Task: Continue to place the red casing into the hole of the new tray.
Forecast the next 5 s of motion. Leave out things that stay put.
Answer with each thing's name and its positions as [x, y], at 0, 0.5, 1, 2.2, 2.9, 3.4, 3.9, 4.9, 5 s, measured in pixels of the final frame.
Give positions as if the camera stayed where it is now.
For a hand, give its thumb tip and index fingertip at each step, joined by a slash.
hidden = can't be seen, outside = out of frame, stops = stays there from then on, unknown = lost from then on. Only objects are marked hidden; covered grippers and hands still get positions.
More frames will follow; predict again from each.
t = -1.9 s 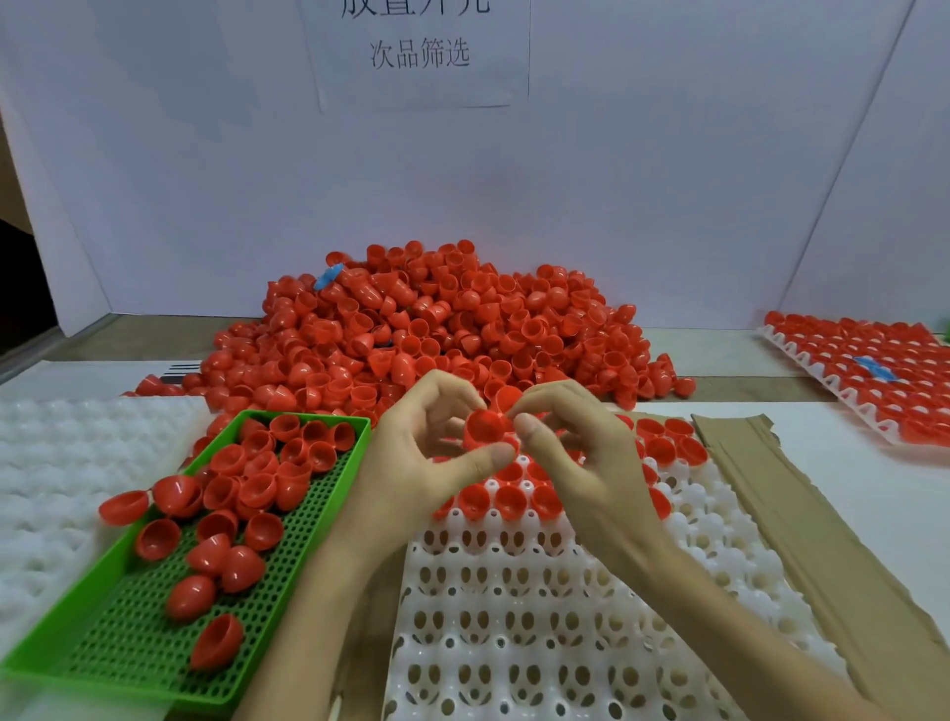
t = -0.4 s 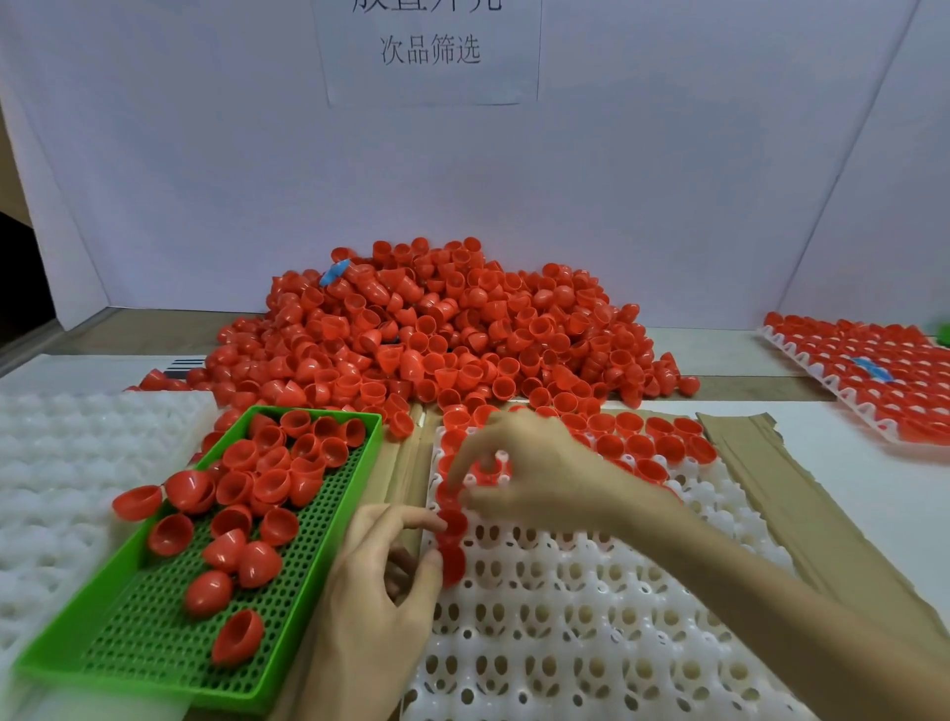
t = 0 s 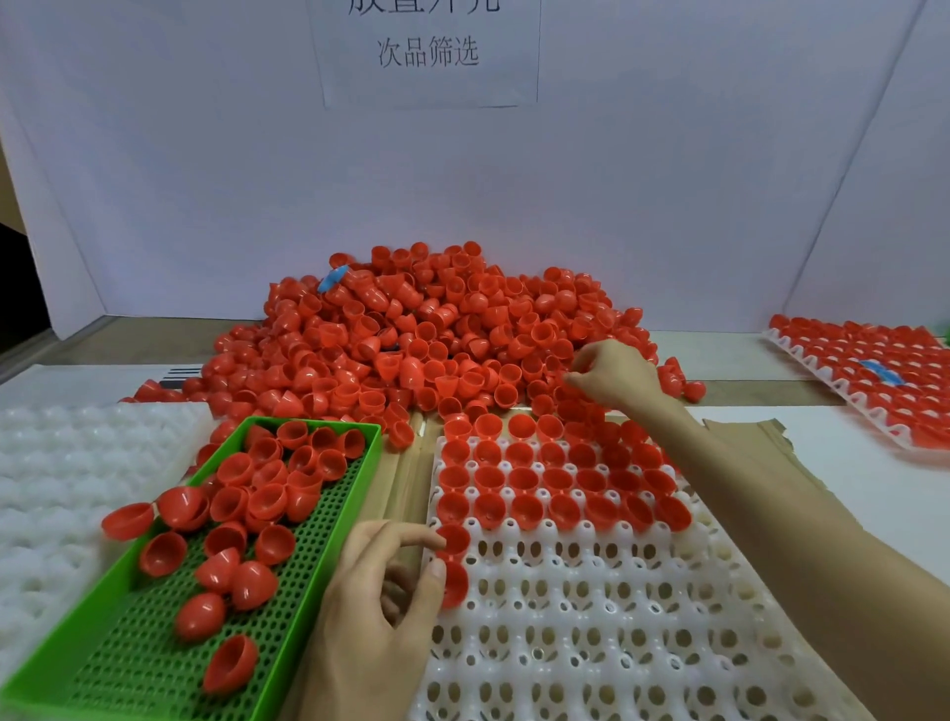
red casing: hidden [586, 383] [495, 465] [467, 516] [450, 595] [439, 645] [439, 655] stops
red casing: hidden hidden [461, 464] [458, 570] [462, 642] [426, 704] [432, 711] stops
red casing: hidden hidden hidden hidden hidden hidden hidden [555, 371] [521, 387]
left hand: [449, 568]/[452, 539] [436, 559]/[449, 561] [457, 561]/[458, 528] [457, 579]/[450, 514] [408, 544]/[423, 531] [398, 544]/[420, 535] [403, 551]/[428, 545] [405, 553]/[431, 542] [411, 551]/[426, 529]
right hand: [567, 374]/[570, 372] [602, 388]/[586, 383] [506, 483]/[486, 425] [489, 514]/[470, 503] [459, 598]/[451, 593] [419, 660]/[436, 641] [451, 557]/[447, 567] [548, 363]/[549, 375] [524, 390]/[526, 399]

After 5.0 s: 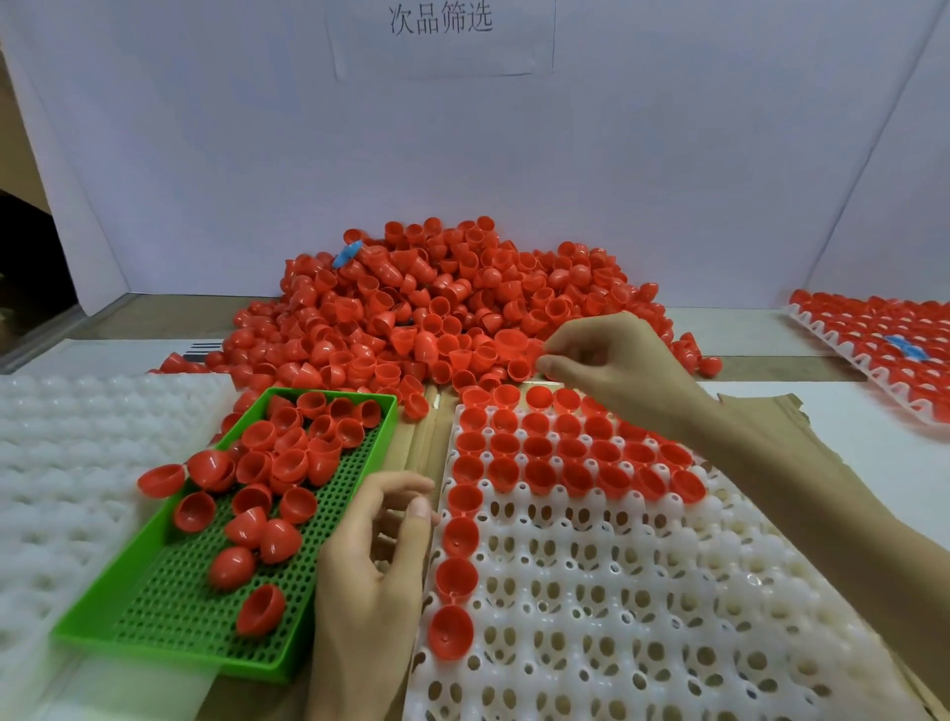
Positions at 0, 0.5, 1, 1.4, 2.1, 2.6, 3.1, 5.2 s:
red casing: [534, 357] [483, 537] [484, 545] [469, 550] [438, 692] [475, 661] [474, 660] [455, 673]
red casing: [511, 346] [435, 538] [472, 564] [489, 603] outside outside outside hidden
white perforated tray: [620, 525] [620, 525] [620, 525] [620, 525] [620, 525] [632, 523] [621, 505] [621, 505]
left hand: [428, 508]/[442, 489] [460, 528]/[466, 509] [467, 532]/[462, 502] [419, 517]/[448, 509] [378, 508]/[412, 518] [380, 506]/[411, 516] [375, 504]/[410, 521] [384, 512]/[423, 528]
right hand: [538, 360]/[539, 369] [475, 560]/[471, 544] [473, 513]/[475, 562] [478, 585]/[450, 571] outside [440, 700]/[466, 673] [446, 684]/[467, 652] [503, 402]/[486, 364]

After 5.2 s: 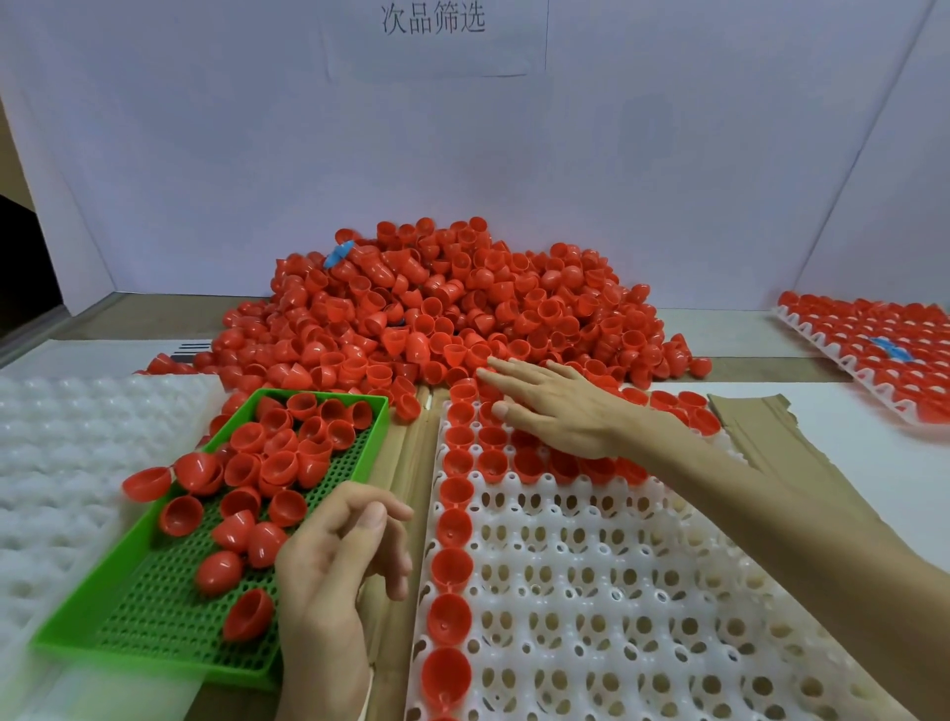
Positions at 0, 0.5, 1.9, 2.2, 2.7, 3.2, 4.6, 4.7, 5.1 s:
red casing: hidden [603, 316] [538, 366] [508, 386] [470, 381] [502, 409] [494, 487] [496, 467] [396, 377]
red casing: hidden hidden [526, 341] [513, 373] [503, 396] [512, 423] [488, 450] [495, 426] [419, 354]
left hand: [374, 515]/[414, 531] [373, 511]/[415, 526] [481, 370]/[493, 345] [487, 370]/[501, 347] [479, 381]/[480, 362] [495, 418]/[515, 377] [473, 405]/[489, 390] [482, 406]/[497, 388] [423, 375]/[408, 351]
right hand: [495, 404]/[478, 365] [583, 335]/[600, 294] [512, 393]/[534, 342] [499, 402]/[492, 355] [511, 400]/[501, 386] [507, 413]/[503, 396] [500, 476]/[495, 476] [508, 451]/[498, 446] [550, 397]/[540, 382]

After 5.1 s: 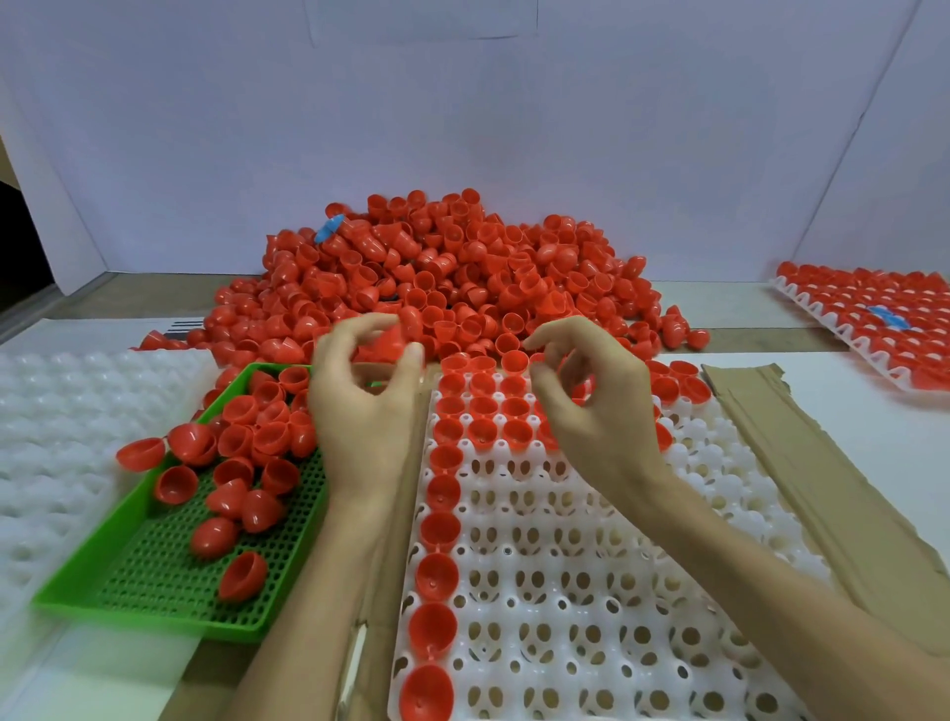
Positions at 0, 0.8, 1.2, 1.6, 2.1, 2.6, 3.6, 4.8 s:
red casing: [383, 345] [289, 402] [239, 432] stops
red casing: [407, 323] [320, 378] [274, 408] stops
red casing: hidden hidden hidden [551, 305] [541, 295] [515, 339] [491, 383] [481, 459]
red casing: hidden hidden hidden hidden [540, 328] [500, 371] [494, 402] [483, 493]
left hand: [411, 343]/[395, 319] [302, 370]/[262, 308] [387, 357]/[416, 343] [431, 377]/[464, 375] [445, 375]/[462, 353] [504, 383]/[499, 344] [468, 374]/[496, 366] [440, 369]/[465, 360]
right hand: [538, 364]/[528, 348] [542, 375]/[524, 373] [560, 321]/[555, 318] [546, 312]/[557, 311] [550, 297]/[548, 301] [528, 339]/[501, 341] [502, 388]/[490, 388] [476, 471]/[470, 476]

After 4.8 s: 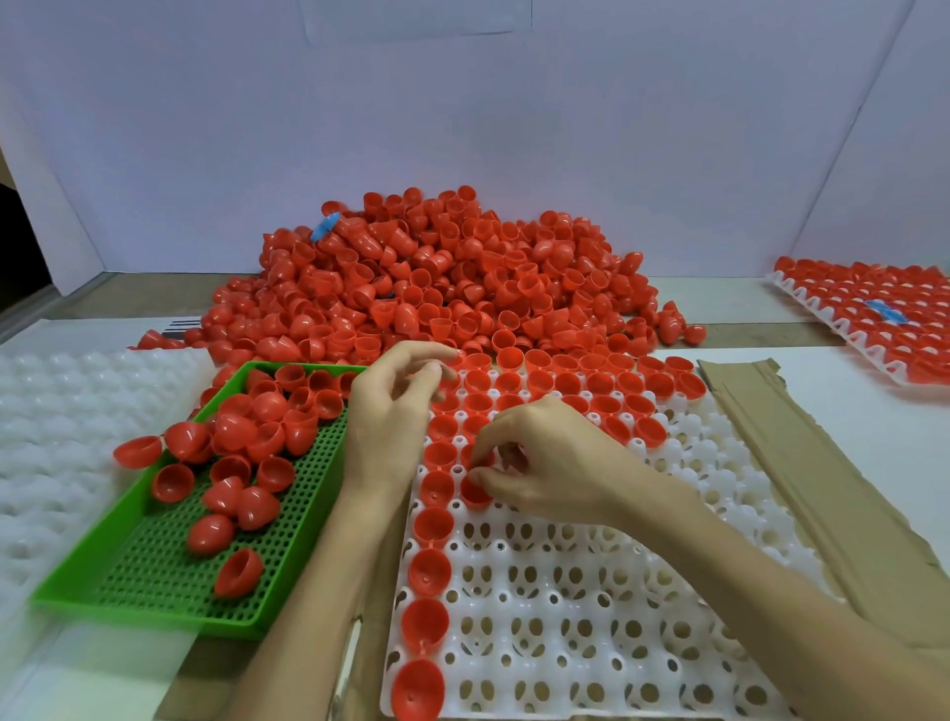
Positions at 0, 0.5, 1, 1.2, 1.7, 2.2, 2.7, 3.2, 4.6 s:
red casing: hidden hidden [486, 264] [549, 272] [550, 317] [567, 312] [541, 324] [548, 323] [486, 492]
red casing: hidden hidden [474, 261] [543, 296] [518, 311] [534, 313] [517, 327] [522, 320] [492, 557]
red casing: hidden hidden hidden hidden [496, 356] [472, 337] [468, 348] [472, 337] [433, 343]
red casing: hidden hidden hidden hidden hidden [495, 310] [503, 307] [512, 305] [453, 316]
left hand: [434, 366]/[458, 357] [421, 326]/[420, 285] [480, 264]/[455, 258] [548, 329]/[528, 303] [510, 318]/[535, 337] [486, 342]/[507, 324] [522, 335]/[522, 325] [519, 333]/[522, 306] [436, 319]/[466, 311]
right hand: [470, 467]/[465, 472] [506, 383]/[500, 406] [530, 355]/[522, 338] [535, 334]/[559, 282] [531, 335]/[539, 298] [554, 322]/[557, 288] [530, 346]/[533, 300] [547, 323]/[528, 313] [487, 471]/[480, 476]

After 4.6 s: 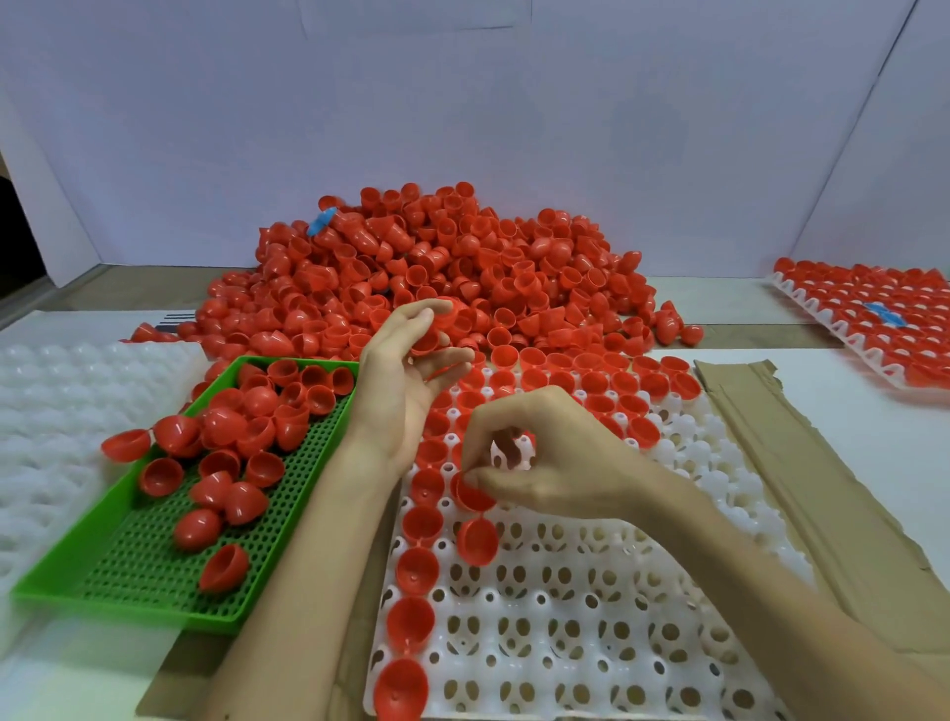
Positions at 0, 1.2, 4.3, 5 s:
red casing: [475, 491] [464, 522] stops
red casing: [425, 339] [497, 355] [464, 689] [464, 689]
red casing: [445, 312] [526, 324] [463, 620] [463, 620]
left hand: [428, 315]/[458, 307] [482, 331]/[523, 303] [400, 314]/[430, 318] [396, 315]/[426, 319]
right hand: [476, 470]/[468, 474] [523, 346]/[523, 337] [445, 524]/[448, 512] [462, 509]/[464, 512]

